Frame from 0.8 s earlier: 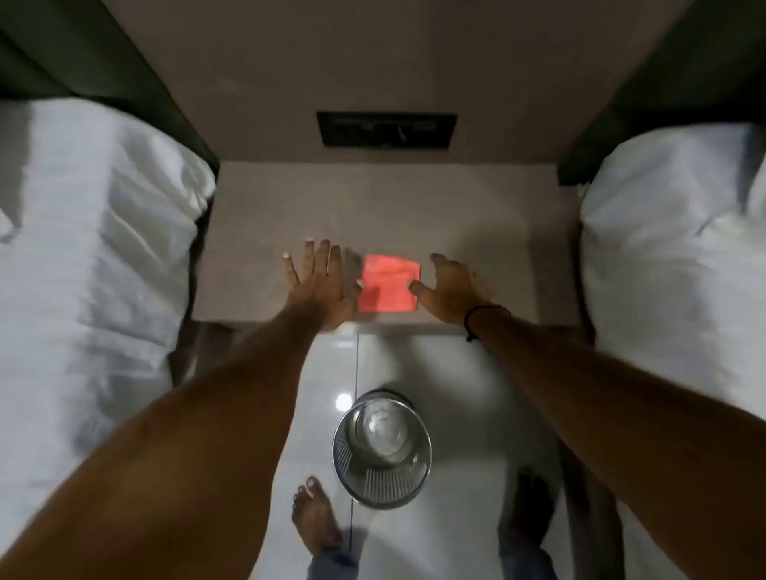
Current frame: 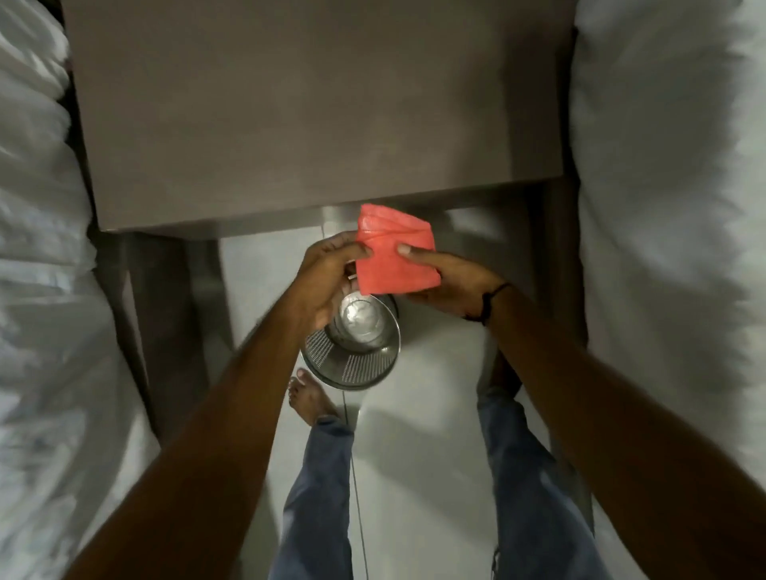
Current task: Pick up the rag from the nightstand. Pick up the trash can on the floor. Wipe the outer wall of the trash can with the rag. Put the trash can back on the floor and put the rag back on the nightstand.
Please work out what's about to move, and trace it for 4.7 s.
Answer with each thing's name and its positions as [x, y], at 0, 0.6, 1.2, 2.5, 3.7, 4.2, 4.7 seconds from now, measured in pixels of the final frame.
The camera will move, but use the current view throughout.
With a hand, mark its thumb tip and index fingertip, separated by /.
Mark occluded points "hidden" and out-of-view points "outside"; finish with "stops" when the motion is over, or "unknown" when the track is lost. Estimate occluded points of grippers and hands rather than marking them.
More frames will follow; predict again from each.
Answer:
red folded rag: [394, 251] [464, 340] [359, 343] [349, 359] [361, 334] [375, 315] [403, 309]
perforated metal trash can: [352, 338] [354, 334] [365, 327] [363, 357] [349, 350] [339, 335] [340, 345]
left hand: [372, 259]/[378, 243] [398, 338]/[395, 344] [339, 326]/[350, 321] [291, 334]/[338, 325] [318, 314]/[360, 317] [357, 326]/[373, 326] [379, 333]/[386, 337]
right hand: [398, 255]/[387, 251] [465, 355]/[466, 334] [368, 369]/[361, 333] [347, 383]/[347, 349] [348, 345]/[355, 316] [367, 309]/[366, 296] [403, 315]/[399, 299]

